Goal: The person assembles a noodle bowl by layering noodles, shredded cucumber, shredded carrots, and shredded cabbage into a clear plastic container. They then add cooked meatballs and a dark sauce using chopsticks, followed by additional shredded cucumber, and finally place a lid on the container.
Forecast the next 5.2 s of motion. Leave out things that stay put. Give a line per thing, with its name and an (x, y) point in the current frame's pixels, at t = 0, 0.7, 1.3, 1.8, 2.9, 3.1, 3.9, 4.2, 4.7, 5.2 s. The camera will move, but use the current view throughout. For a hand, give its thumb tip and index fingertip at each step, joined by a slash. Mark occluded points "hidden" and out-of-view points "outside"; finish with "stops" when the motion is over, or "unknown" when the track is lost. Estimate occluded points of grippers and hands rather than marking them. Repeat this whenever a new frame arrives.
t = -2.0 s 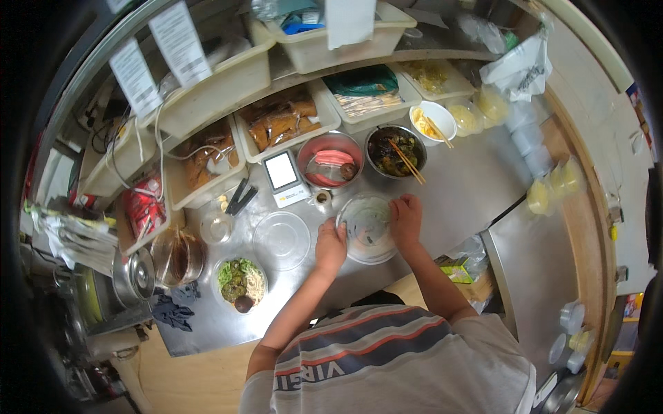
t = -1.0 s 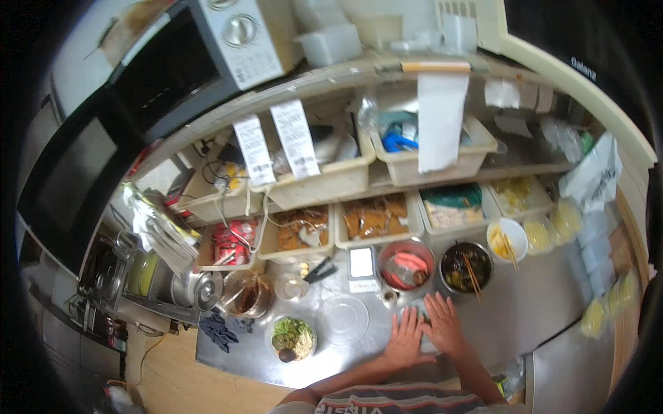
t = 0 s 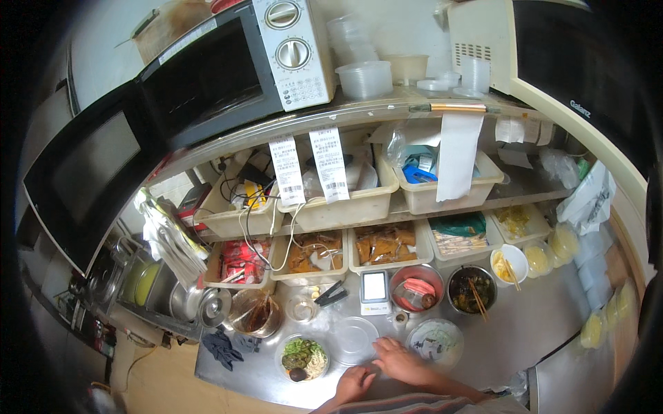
left hand: (376, 378)/(370, 369) (341, 395)/(343, 397) (347, 401)/(346, 398) (302, 385)/(283, 374) (311, 384)/(291, 371) unknown
right hand: (378, 361)/(377, 345) (363, 377)/(363, 367) (363, 389)/(364, 383) (356, 382)/(356, 377) (360, 383)/(360, 376) (359, 383)/(360, 376) (361, 383)/(361, 376) (360, 383)/(361, 377) (365, 383)/(365, 381) (389, 392)/(391, 389)

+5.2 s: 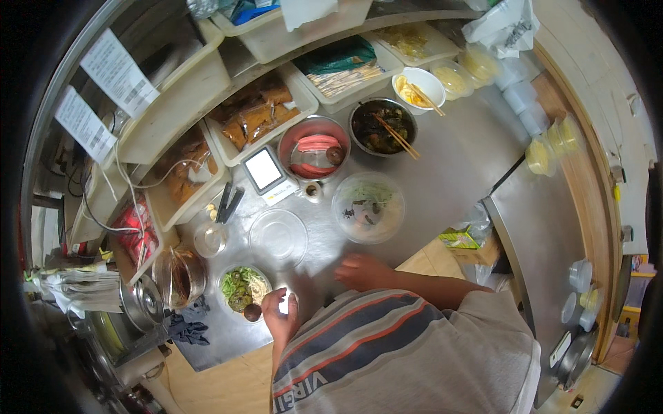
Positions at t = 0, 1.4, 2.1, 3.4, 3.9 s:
clear plastic container of noodles and vegetables: (368, 209) (375, 241) (380, 250) (358, 224) (359, 221)
clear round plastic lid: (368, 207) (372, 241) (376, 248) (347, 276) (311, 269)
left hand: (290, 295)/(283, 290) (355, 200)/(352, 214) (365, 214)/(360, 218) (311, 291)/(307, 294) (285, 290)/(278, 292)
right hand: (348, 277)/(348, 273) (381, 186)/(365, 212) (385, 205)/(373, 220) (380, 199)/(382, 199) (367, 198)/(358, 187)

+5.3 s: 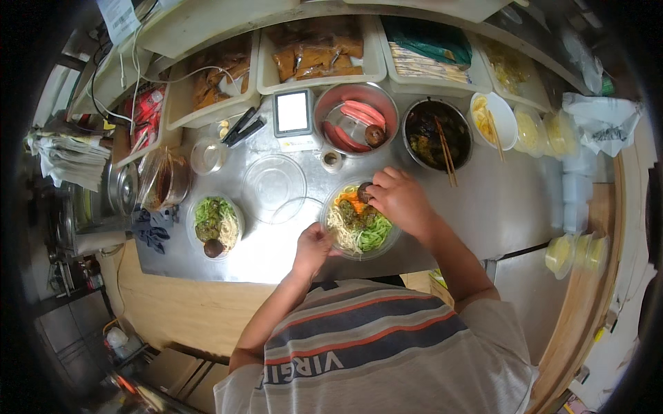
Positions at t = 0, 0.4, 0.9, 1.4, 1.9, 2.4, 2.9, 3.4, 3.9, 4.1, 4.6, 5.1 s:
clear plastic container of noodles and vegetables: (359, 219) (361, 220) (370, 220) (370, 220) (370, 220) (370, 220) (363, 214) (365, 217) (355, 221) (348, 227) (231, 349) outside
dark brown meatball: (366, 193) (366, 191) (365, 191) (364, 192) (339, 129) (344, 120) (344, 120) (344, 120) (344, 120) (344, 120) hidden hidden
bunch of shredded carrots: (352, 198) (354, 198) (354, 198) (354, 198) (354, 198) (354, 198) (353, 197) (353, 200) (348, 205) (341, 209) (247, 294) (251, 390)
left hand: (336, 229)/(329, 238) (336, 231)/(330, 238) (371, 200)/(352, 183) (371, 200)/(350, 183) (348, 138)/(331, 120) (318, 218)/(312, 213) (329, 229)/(335, 210) (339, 226)/(341, 222) (334, 237)/(328, 227) (332, 248)/(321, 244) (255, 347)/(237, 343) outside
right hand: (376, 203)/(373, 193) (377, 202)/(378, 201) (398, 190)/(401, 187) (398, 194)/(402, 191) (396, 193)/(399, 191) (369, 200)/(373, 199) (351, 231)/(356, 229) (387, 191)/(391, 189) (388, 194)/(389, 192) (380, 194)/(381, 193) (239, 297)/(236, 298) outside

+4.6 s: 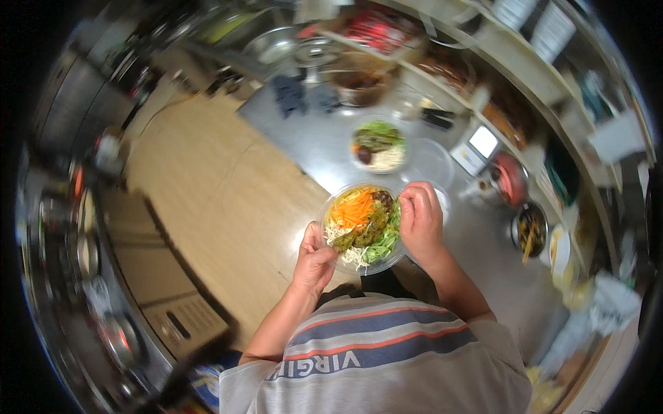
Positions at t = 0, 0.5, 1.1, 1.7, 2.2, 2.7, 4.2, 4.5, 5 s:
clear plastic container of noodles and vegetables: (362, 228) (212, 320) (166, 359) (173, 408) outside outside stops
bunch of shredded carrots: (354, 209) (237, 287) (198, 336) (180, 372) (177, 391) (192, 388) (192, 388) (192, 388) hidden
left hand: (337, 252)/(324, 235) (229, 329)/(215, 327) (185, 367)/(181, 370) (193, 412)/(192, 413) outside outside outside stops
right hand: (400, 200)/(403, 197) (216, 306)/(200, 299) (162, 348)/(160, 352) (161, 402)/(162, 402) outside outside outside outside outside

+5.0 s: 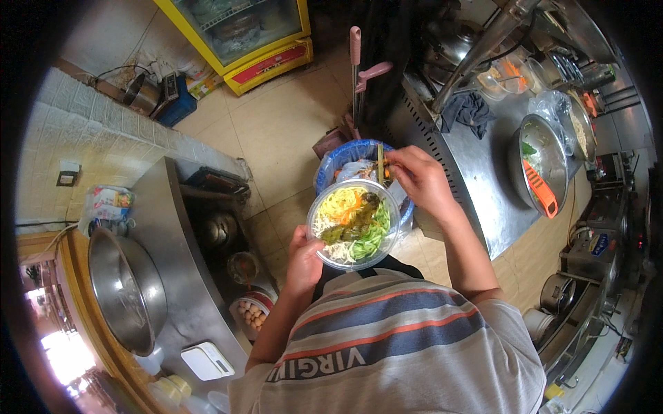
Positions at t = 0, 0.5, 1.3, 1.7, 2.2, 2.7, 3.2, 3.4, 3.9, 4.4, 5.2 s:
clear plastic container of noodles and vegetables: (353, 225) (353, 211) (445, 195) (461, 188) (463, 189) (463, 191) (470, 189) (464, 192) (464, 189) (471, 187) (465, 190)
left hand: (322, 242)/(316, 229) (322, 234)/(318, 219) (424, 193)/(427, 187) (448, 201)/(445, 189) (453, 205)/(446, 191) (451, 209)/(445, 194) (456, 208)/(449, 192) (452, 208)/(447, 192) (452, 210)/(444, 195) (455, 200)/(457, 195) (453, 208)/(446, 194)
right hand: (399, 169)/(394, 154) (396, 168)/(393, 162) (490, 179)/(489, 170) (473, 197)/(476, 193) (479, 190)/(480, 189) (471, 186)/(473, 188) (470, 182)/(472, 174) (448, 180)/(449, 168) (471, 183)/(470, 183) (468, 178)/(469, 169) (470, 195)/(472, 199)

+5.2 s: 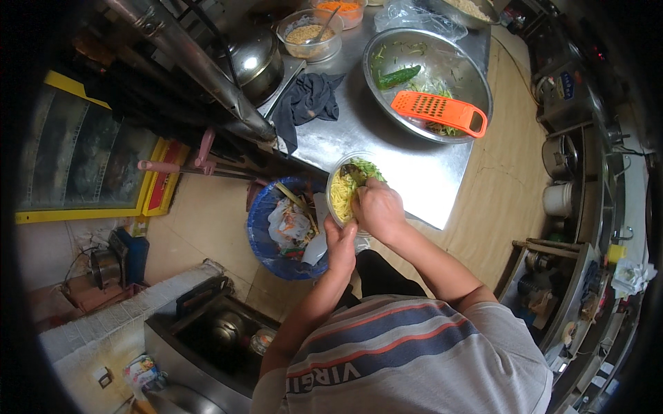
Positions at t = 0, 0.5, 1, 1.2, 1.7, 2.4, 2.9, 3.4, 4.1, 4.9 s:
right hand: (358, 199)/(365, 199) (329, 217)/(329, 212) (356, 189)/(352, 193) (329, 205)/(323, 204) (368, 200)/(365, 193) (367, 192)/(367, 188) (359, 194)/(356, 188) (351, 195)/(351, 193) (366, 194)/(365, 191) (370, 207)/(373, 205)

